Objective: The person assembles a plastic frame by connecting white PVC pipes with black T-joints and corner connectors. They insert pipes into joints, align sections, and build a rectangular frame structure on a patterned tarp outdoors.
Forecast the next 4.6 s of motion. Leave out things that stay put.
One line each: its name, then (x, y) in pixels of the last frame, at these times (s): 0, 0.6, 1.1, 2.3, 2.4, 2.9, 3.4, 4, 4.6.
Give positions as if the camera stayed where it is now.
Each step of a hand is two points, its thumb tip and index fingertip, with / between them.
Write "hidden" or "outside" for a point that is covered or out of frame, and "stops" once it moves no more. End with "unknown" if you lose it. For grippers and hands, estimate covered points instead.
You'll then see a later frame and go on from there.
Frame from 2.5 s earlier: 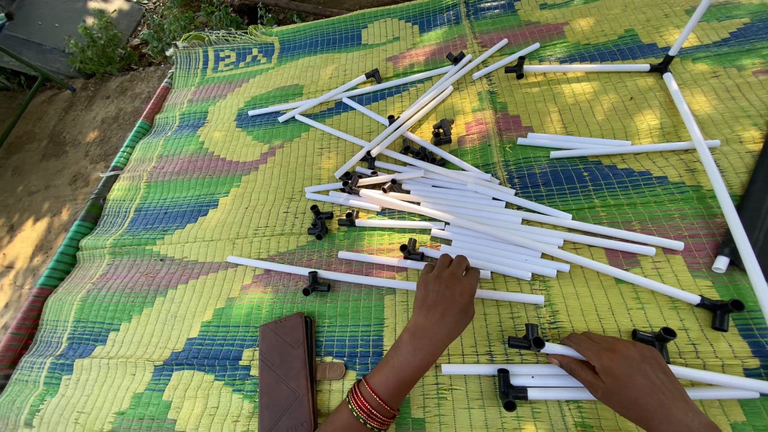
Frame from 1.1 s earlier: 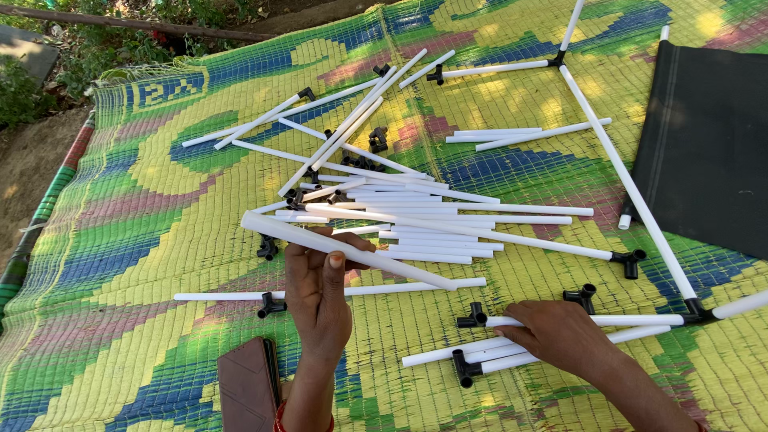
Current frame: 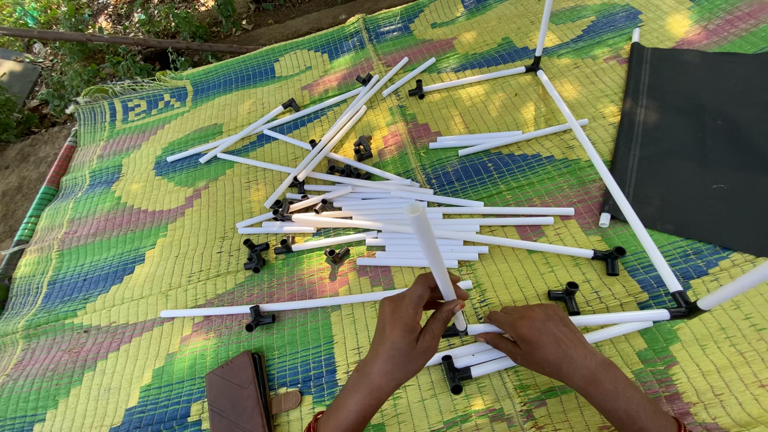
white pipe frame with black connectors: (610, 181) (619, 183) (620, 187) (636, 181) (640, 183) (667, 166) (655, 173) (632, 186) (643, 186)
short white pipe: (438, 266) (462, 251) (471, 250) (453, 245) (454, 254) (437, 281) (452, 276) (485, 276) (464, 271)
left hand: (459, 303)/(455, 282) (476, 317)/(468, 301) (487, 324)/(480, 308) (479, 320)/(474, 303) (481, 324)/(478, 307) (483, 328)/(485, 319) (486, 325)/(486, 315) (482, 297)/(494, 306) (464, 297)/(468, 317)
right hand: (483, 343)/(491, 329) (473, 353)/(502, 341) (469, 361)/(493, 343) (473, 358)/(499, 347) (476, 354)/(500, 342) (482, 349)/(513, 341) (478, 344)/(511, 336) (470, 350)/(489, 338) (470, 349)/(474, 336)

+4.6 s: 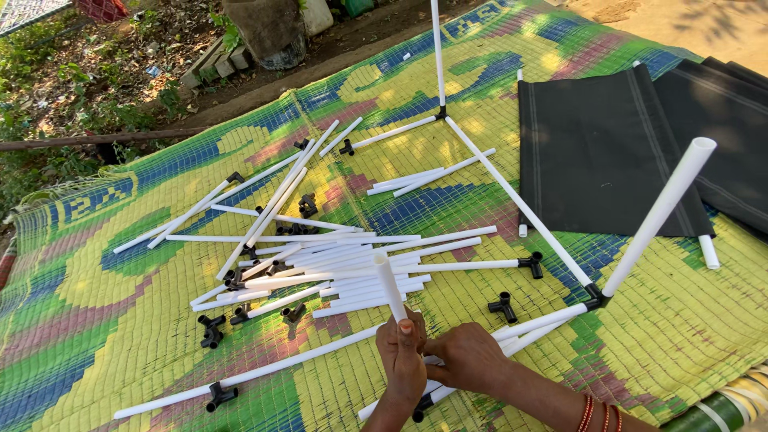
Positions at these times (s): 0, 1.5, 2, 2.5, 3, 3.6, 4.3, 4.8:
short white pipe: (394, 298) (372, 318) stops
short white pipe: (359, 306) (358, 314) (297, 255) (436, 336) (526, 197) (394, 219) (273, 217) (557, 168)
left hand: (402, 322)/(413, 341) (333, 324)/(328, 316) (274, 316)/(269, 289) (390, 361)/(388, 333) (348, 321)/(314, 287) (365, 323)/(351, 293) (370, 326)/(358, 298) (370, 325)/(361, 302)
right hand: (424, 372)/(427, 359) (478, 303)/(478, 289) (472, 281)/(470, 262) (446, 344)/(413, 325) (528, 216)/(493, 194) (381, 259)/(381, 224) (285, 247)/(279, 187) (487, 225)/(520, 185)

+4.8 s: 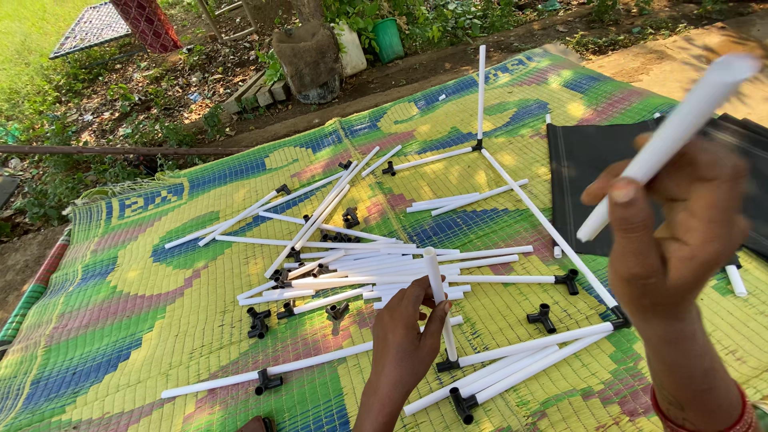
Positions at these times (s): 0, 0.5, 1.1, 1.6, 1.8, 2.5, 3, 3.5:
white pipe frame with black connectors: (547, 228) (547, 228) (547, 228) (547, 228) (547, 228) (547, 228) (574, 175) (589, 167)
short white pipe: (440, 302) (440, 302) (440, 302) (440, 302) (440, 302) (437, 304) (422, 163) (442, 145)
short white pipe: (658, 154) (500, 303) (506, 305) (509, 292) (515, 279) (515, 280) (737, 262) (652, 260)
left hand: (446, 302)/(437, 283) (443, 321)/(419, 291) (431, 341)/(403, 315) (434, 337)/(402, 308) (452, 321)/(419, 291) (456, 327)/(441, 320) (416, 170)/(428, 196) (425, 142)/(442, 171)
right hand: (604, 191)/(627, 165) (499, 311)/(496, 297) (508, 314)/(504, 299) (510, 299)/(506, 283) (512, 283)/(515, 266) (511, 284)/(514, 270) (734, 270)/(710, 262) (648, 256)/(637, 250)

